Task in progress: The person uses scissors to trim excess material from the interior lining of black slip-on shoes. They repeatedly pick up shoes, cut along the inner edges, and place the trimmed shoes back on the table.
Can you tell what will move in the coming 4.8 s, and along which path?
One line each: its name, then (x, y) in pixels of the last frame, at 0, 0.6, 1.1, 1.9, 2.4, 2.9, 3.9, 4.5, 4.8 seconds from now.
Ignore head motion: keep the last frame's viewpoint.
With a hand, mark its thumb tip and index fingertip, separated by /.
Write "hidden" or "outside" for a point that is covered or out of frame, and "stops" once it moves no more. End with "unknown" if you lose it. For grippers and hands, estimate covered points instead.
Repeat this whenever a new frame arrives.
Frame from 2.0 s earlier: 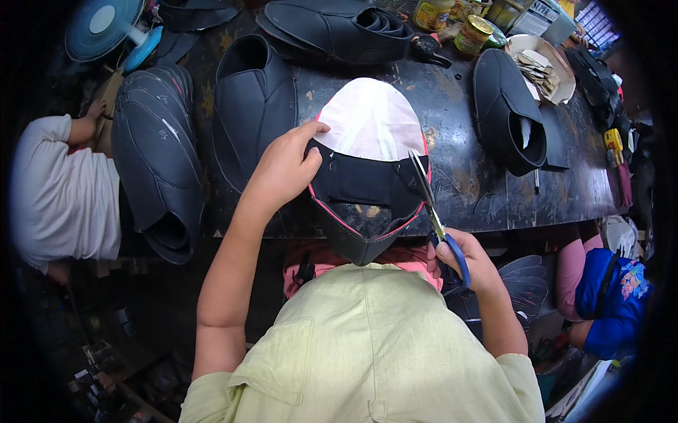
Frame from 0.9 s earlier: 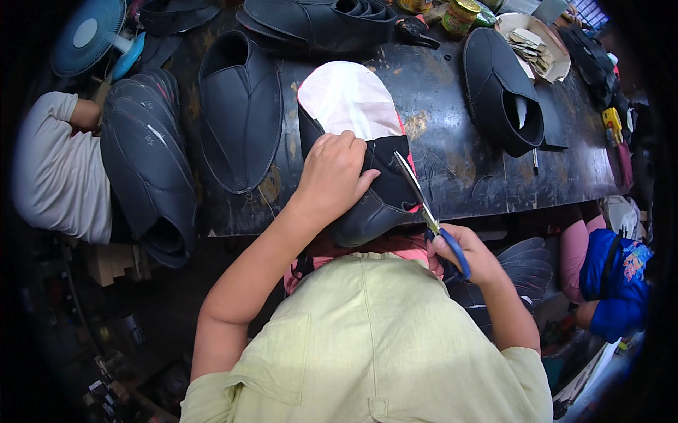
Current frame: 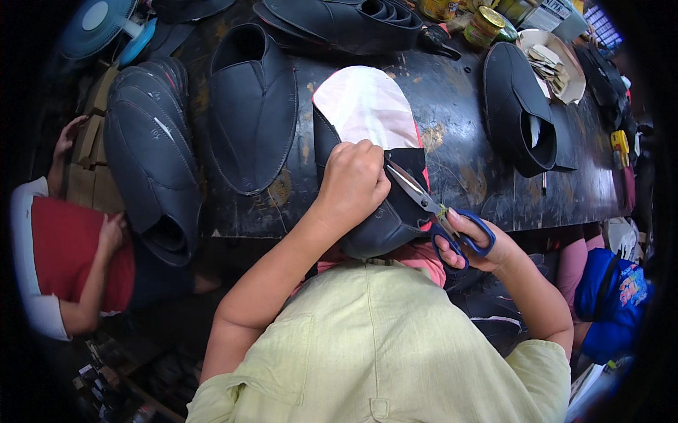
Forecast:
blue-handled scissors: (436, 210) (432, 210) (489, 131) (478, 141) stops
left hand: (377, 171)/(373, 166) (382, 165)/(376, 157) (348, 177)/(335, 143) (335, 174)/(315, 134) (123, 144)/(82, 150) (159, 123)/(127, 120) (147, 126)/(121, 127) stops
right hand: (447, 207)/(442, 244) (436, 216)/(439, 245) (486, 135)/(475, 148) (469, 139)/(463, 150) stops

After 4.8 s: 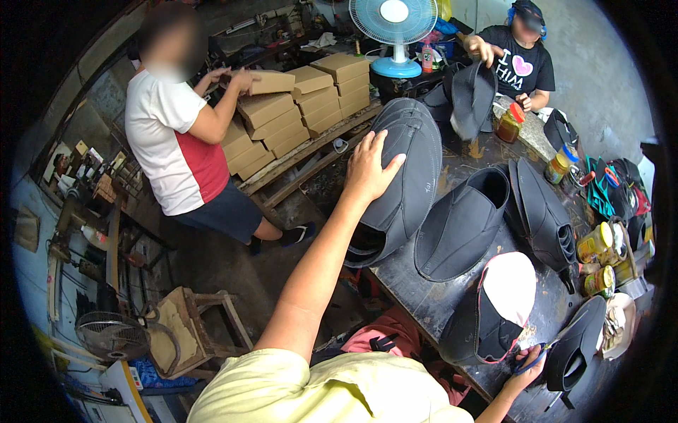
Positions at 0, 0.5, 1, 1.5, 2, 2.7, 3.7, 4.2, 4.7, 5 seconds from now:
black shoe upper with white toe lining and pink edging: (492, 309) (492, 309) (492, 309) (492, 309) (492, 309) (492, 309) (492, 309) (492, 309) (491, 322) (480, 333)
blue-handled scissors: (543, 350) (543, 350) (543, 350) (543, 350) (543, 349) (542, 350) (539, 346) (527, 360) (490, 383) (503, 399)
right hand: (539, 346)/(531, 350) (539, 346)/(531, 350) (538, 346)/(531, 350) (539, 347)/(531, 350) (537, 347)/(530, 351) (536, 347)/(529, 350) (530, 344)/(524, 349) (513, 360)/(507, 364) (479, 387)/(471, 395) (488, 400)/(488, 402)

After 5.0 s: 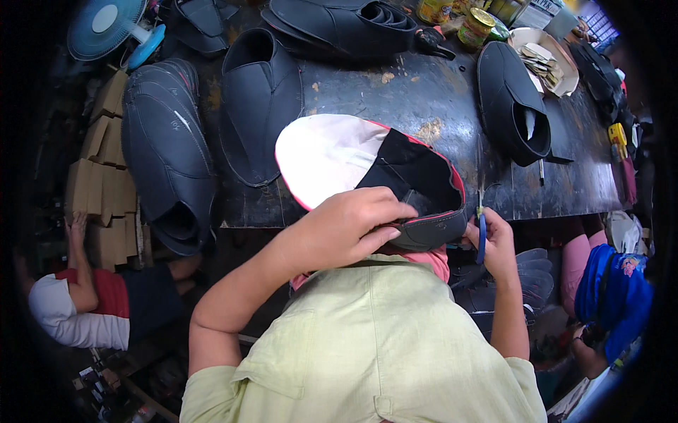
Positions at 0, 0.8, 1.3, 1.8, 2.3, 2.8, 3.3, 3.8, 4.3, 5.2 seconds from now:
black shoe upper with white toe lining and pink edging: (373, 180) (385, 178) (384, 177) (386, 177) (384, 177) (381, 180) (397, 173) (420, 167) (423, 169) (418, 159)
blue-handled scissors: (480, 211) (467, 229) (464, 208) (439, 187) (441, 186) (442, 188) (458, 197) (442, 221) (437, 249) (445, 233)
left hand: (390, 225)/(402, 210) (402, 174)/(404, 166) (398, 179)/(405, 172) (403, 171)/(403, 165) (403, 172)/(402, 166) (378, 143)/(377, 143) (340, 204)/(348, 214) (374, 189)/(390, 164) (390, 186)/(403, 182) (399, 182)/(408, 178)
right hand: (464, 225)/(468, 226) (469, 238)/(479, 224) (475, 225)/(484, 210) (464, 214)/(470, 195) (468, 209)/(469, 194) (469, 211)/(470, 195) (459, 227)/(469, 208) (440, 248)/(440, 254) (453, 270)/(438, 282) (469, 247)/(444, 270)

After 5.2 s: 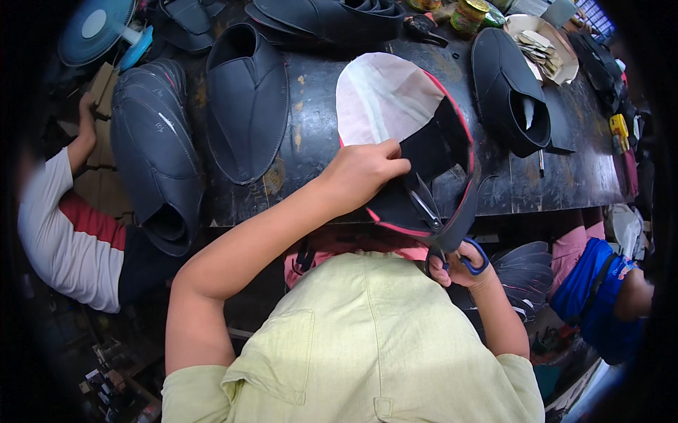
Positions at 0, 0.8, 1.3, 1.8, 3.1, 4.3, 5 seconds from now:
black shoe upper with white toe lining and pink edging: (410, 150) (397, 164) (397, 163) (409, 156) (412, 151) (376, 202) (375, 206)
blue-handled scissors: (439, 227) (424, 222) (426, 215) (436, 209) (440, 188) (441, 240) (437, 238)
left hand: (389, 175)/(399, 171) (377, 191)/(385, 186) (379, 186)/(387, 183) (371, 156)/(371, 149) (350, 196)/(361, 161) (372, 216)/(341, 135) (380, 209)/(344, 146)
right hand: (463, 242)/(439, 266) (441, 245)/(422, 247) (442, 238)/(426, 236) (451, 241)/(461, 231) (458, 217)/(460, 205) (428, 277)/(427, 264) (425, 275)/(424, 259)

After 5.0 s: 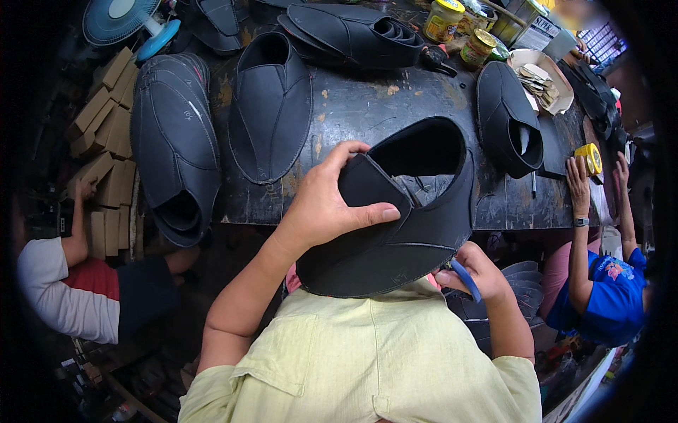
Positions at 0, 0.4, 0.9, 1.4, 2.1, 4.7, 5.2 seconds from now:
black shoe upper with white toe lining and pink edging: (392, 211) (394, 212) (401, 220) (403, 221) (406, 232) (357, 129) (365, 119)
blue-handled scissors: (443, 246) (439, 242) (450, 245) (451, 241) (445, 230) (467, 165) (467, 165)
left hand: (398, 214)/(367, 157) (399, 214)/(366, 161) (398, 206)/(377, 165) (402, 207)/(381, 166) (395, 190)/(391, 169) (353, 117)/(340, 117) (343, 118)/(345, 108)
right hand: (432, 279)/(429, 266) (432, 281)/(426, 269) (449, 281)/(439, 263) (448, 279)/(439, 247) (459, 261)/(445, 238) unknown

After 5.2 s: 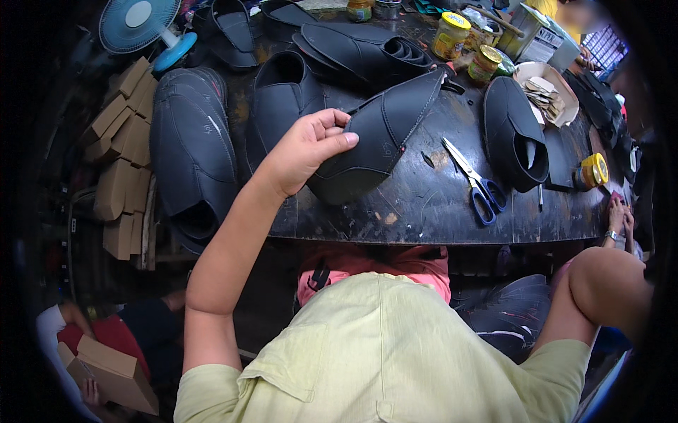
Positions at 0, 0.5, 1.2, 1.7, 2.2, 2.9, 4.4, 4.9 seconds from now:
black shoe upper with white toe lining and pink edging: (376, 137) (379, 163) (346, 132) (367, 192) (333, 117) (319, 119) (320, 126) (323, 127)
left hand: (355, 137)/(358, 127) (330, 171)/(343, 163) (343, 136)/(335, 88) (367, 183)/(378, 165) (298, 99)/(301, 82) (288, 102)/(290, 86) stops

